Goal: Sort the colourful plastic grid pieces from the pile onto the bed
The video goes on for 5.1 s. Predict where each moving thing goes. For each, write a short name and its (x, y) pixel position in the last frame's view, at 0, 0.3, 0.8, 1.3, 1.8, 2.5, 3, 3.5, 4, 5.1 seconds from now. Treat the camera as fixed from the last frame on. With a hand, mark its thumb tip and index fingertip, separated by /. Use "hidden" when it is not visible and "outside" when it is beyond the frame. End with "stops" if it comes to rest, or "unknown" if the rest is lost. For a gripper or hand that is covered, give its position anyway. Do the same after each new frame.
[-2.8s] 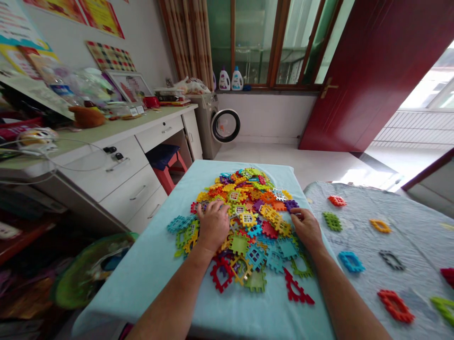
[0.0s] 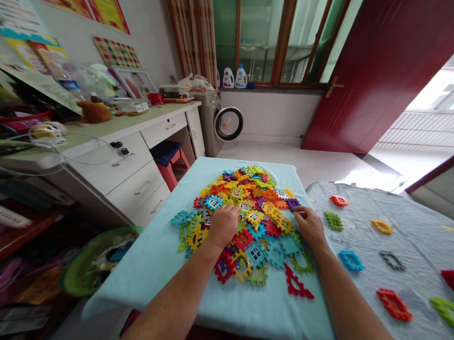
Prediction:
purple square grid piece: hidden hidden hidden (256, 195) (250, 207) (250, 207) (250, 207) (250, 207) hidden (275, 215)
left hand: (237, 213)/(241, 212) (240, 214)/(245, 216) (267, 209)/(266, 203) (249, 200)/(255, 193) (237, 205)/(243, 194) (251, 278)/(260, 250) (242, 258)/(257, 250) (249, 267)/(255, 249) (248, 211)/(257, 210) (265, 210)/(266, 204)
right hand: (295, 212)/(293, 210) (296, 212)/(293, 210) (296, 212)/(293, 210) (296, 212)/(293, 210) (296, 213)/(293, 210) (291, 215)/(287, 216) (289, 216)/(285, 217) (287, 217)/(283, 217) (282, 218)/(278, 216) (266, 225)/(270, 205)

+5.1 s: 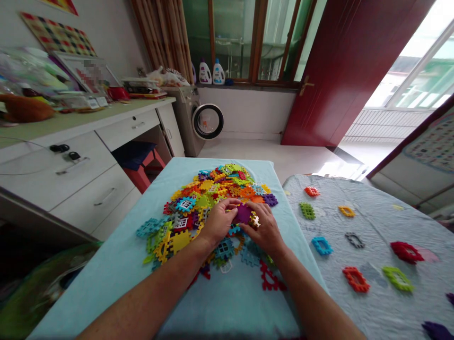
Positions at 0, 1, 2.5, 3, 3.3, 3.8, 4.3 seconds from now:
purple square grid piece: (243, 214) (244, 213) (257, 207) (260, 207) (259, 206) (259, 206) (263, 204)
left hand: (239, 209)/(241, 203) (242, 215)/(240, 206) (216, 226)/(216, 219) stops
right hand: (240, 224)/(244, 204) (244, 224)/(248, 202) (257, 215)/(260, 200) (260, 214)/(264, 199) (264, 216)/(264, 200) (258, 213)/(263, 201) (262, 213)/(266, 198)

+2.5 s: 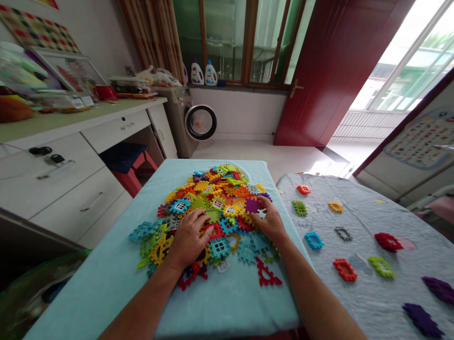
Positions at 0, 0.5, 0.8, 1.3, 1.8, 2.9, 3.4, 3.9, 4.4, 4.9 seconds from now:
purple square grid piece: (252, 205) (255, 205) (254, 205) (254, 205) (257, 203) (264, 201) stops
right hand: (252, 213)/(255, 199) (256, 212)/(259, 198) (259, 214)/(258, 199) (253, 211)/(257, 200) (258, 211)/(260, 197) (264, 211)/(266, 197) (264, 213)/(266, 200) (265, 211)/(267, 200) (264, 211)/(268, 204) (263, 213)/(267, 204)

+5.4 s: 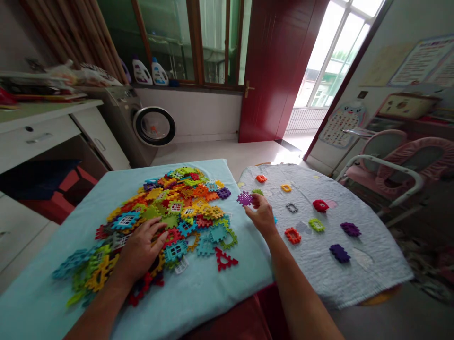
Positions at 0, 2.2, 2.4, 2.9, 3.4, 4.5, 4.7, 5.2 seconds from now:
purple square grid piece: (245, 198) (355, 242) (362, 237) (353, 225) (353, 225) (340, 228) stops
left hand: (167, 233)/(167, 227) (200, 223)/(198, 214) (235, 241)/(233, 227) (237, 245)/(237, 232) (236, 244)/(237, 232) (225, 258)/(232, 245) (222, 250)/(229, 241) (221, 255)/(222, 237)
right hand: (245, 207)/(249, 197) (349, 246)/(357, 244) (353, 238)/(361, 238) (346, 227)/(356, 230) (345, 228)/(360, 228) (218, 208)/(218, 205) (219, 209)/(218, 206) (219, 214)/(215, 209)

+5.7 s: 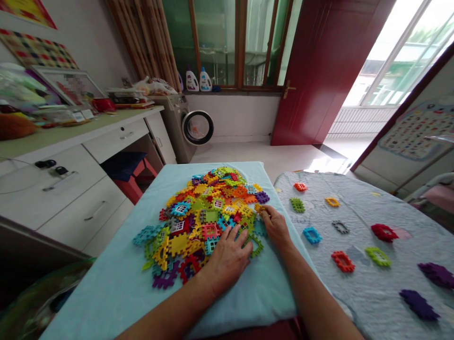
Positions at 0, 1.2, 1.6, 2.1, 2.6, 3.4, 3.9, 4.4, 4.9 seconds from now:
left hand: (250, 259)/(250, 247) (216, 212)/(214, 201) (250, 270)/(250, 245) (242, 258)/(244, 245) (234, 252)/(235, 252) (233, 249)/(229, 225) (237, 236)/(231, 211) (238, 236)/(242, 225) (197, 217)/(197, 198)
right hand: (263, 211)/(257, 209) (265, 211)/(265, 204) (263, 213)/(258, 207) (269, 211)/(262, 210) (249, 224)/(251, 210) stops

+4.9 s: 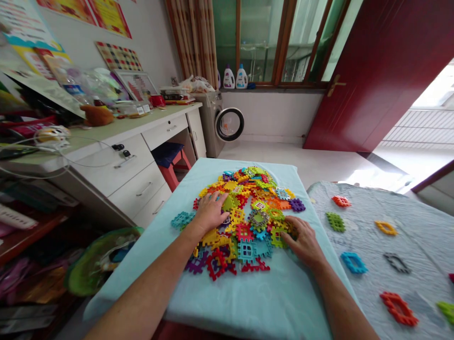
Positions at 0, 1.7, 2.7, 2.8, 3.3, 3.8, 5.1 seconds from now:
left hand: (226, 213)/(228, 195) (214, 193)/(217, 186) (209, 187)/(206, 181) (206, 187)/(205, 182) (206, 197)/(203, 189) (221, 205)/(224, 203) (190, 199)/(195, 196)

